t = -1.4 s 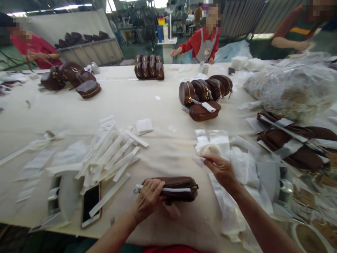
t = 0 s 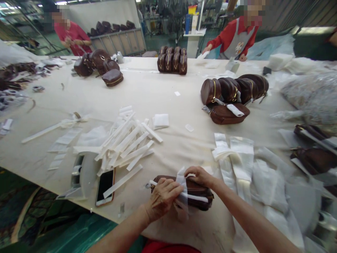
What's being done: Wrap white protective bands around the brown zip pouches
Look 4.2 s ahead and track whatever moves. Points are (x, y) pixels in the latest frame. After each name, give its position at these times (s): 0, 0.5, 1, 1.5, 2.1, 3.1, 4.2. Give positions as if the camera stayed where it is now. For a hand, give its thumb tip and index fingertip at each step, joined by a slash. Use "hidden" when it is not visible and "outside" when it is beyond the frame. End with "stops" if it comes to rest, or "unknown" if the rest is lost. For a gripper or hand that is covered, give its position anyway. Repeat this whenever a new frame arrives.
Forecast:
brown zip pouch: (183, 193) (198, 208) (194, 192) (191, 186) (191, 190) (193, 187) (191, 182)
translucent white protective band: (182, 190) (196, 182) (196, 176) (196, 171) (191, 170) (190, 179) (190, 177)
left hand: (175, 192)/(183, 189) (187, 184)/(190, 176) (193, 177)/(192, 174) (192, 168)/(188, 170) (191, 170)/(189, 170) (184, 168)/(187, 166) (186, 201)/(191, 197)

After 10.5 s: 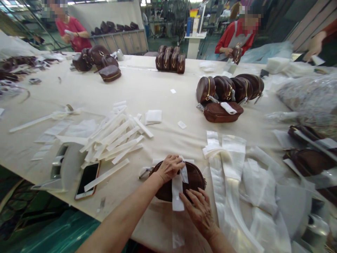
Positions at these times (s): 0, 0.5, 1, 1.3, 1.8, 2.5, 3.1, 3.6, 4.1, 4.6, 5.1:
translucent white protective band: (183, 171) (177, 171) (177, 173) (177, 174) (178, 175) (177, 175) (177, 177) (177, 179) (176, 178) (176, 178) (174, 175)
left hand: (180, 164)/(185, 165) (178, 187)/(179, 186) (178, 189)/(177, 191) (181, 195)/(177, 196) (181, 198)/(178, 201) (181, 206)/(179, 200) (179, 204)/(180, 200) (178, 204)/(181, 202) (177, 206)/(181, 202) (173, 210)/(180, 203) (170, 206)/(178, 193)
right hand: (188, 201)/(180, 194) (187, 200)/(180, 194) (186, 201)/(180, 195) (186, 201)/(180, 195) (185, 200)/(181, 197) (185, 201)/(180, 195) (185, 234)/(178, 225) (179, 232)/(176, 240) (177, 220)/(174, 225) (178, 213)/(173, 219) (178, 196)/(172, 200)

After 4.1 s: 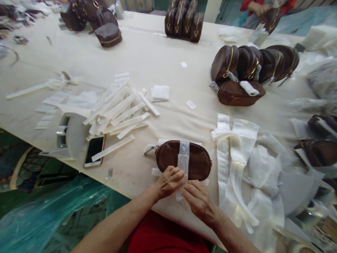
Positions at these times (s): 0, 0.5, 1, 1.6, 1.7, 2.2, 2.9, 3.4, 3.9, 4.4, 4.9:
piece of clear tape: hidden hidden hidden hidden hidden hidden hidden hidden hidden outside (251, 231)
left hand: (183, 180)/(186, 177) (179, 184)/(186, 179) (176, 180)/(185, 170) (180, 175)/(178, 159) (180, 177)/(182, 166) (179, 181)/(185, 174) (181, 181)/(187, 174) (178, 179)/(190, 174) (179, 177)/(190, 175) (180, 178)/(193, 175) (178, 179)/(188, 174)
right hand: (185, 193)/(180, 197) (186, 187)/(180, 192) (185, 172)/(180, 175) (183, 164)/(182, 168) (183, 164)/(182, 168) (184, 163)/(185, 167) (186, 161)/(186, 167) (299, 217)/(297, 213) unknown

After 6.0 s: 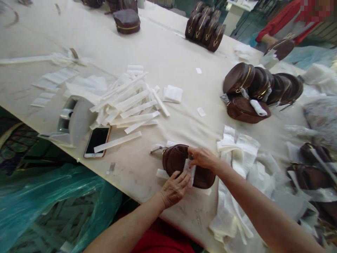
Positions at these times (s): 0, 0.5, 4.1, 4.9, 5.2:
brown hang tag with string: hidden hidden outside (315, 214) (280, 199)
left hand: (187, 186)/(192, 180) (186, 186)/(193, 179) (220, 174)/(228, 165) (295, 229)/(271, 220) (263, 213)/(242, 205)
right hand: (191, 163)/(190, 157) (198, 178)/(188, 172) outside outside/(310, 224) (275, 199)/(263, 193)

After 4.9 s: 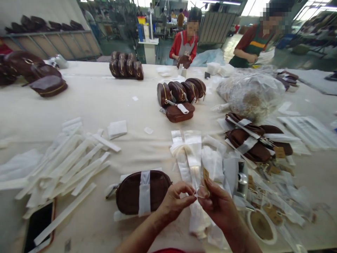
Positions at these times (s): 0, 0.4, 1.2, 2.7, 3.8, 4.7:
brown hang tag with string: (205, 179) (193, 180) (175, 191) (178, 198) (136, 207) (120, 201)
left hand: (198, 198)/(193, 200) (176, 201)/(171, 203) (157, 222)/(153, 222) (154, 214)/(151, 217) (131, 207)/(135, 206) (109, 204)/(112, 200)
right hand: (207, 181)/(205, 188) (193, 180)/(191, 179) (176, 189)/(176, 187) (178, 195)/(180, 192) (131, 206)/(136, 207) (114, 201)/(122, 203)

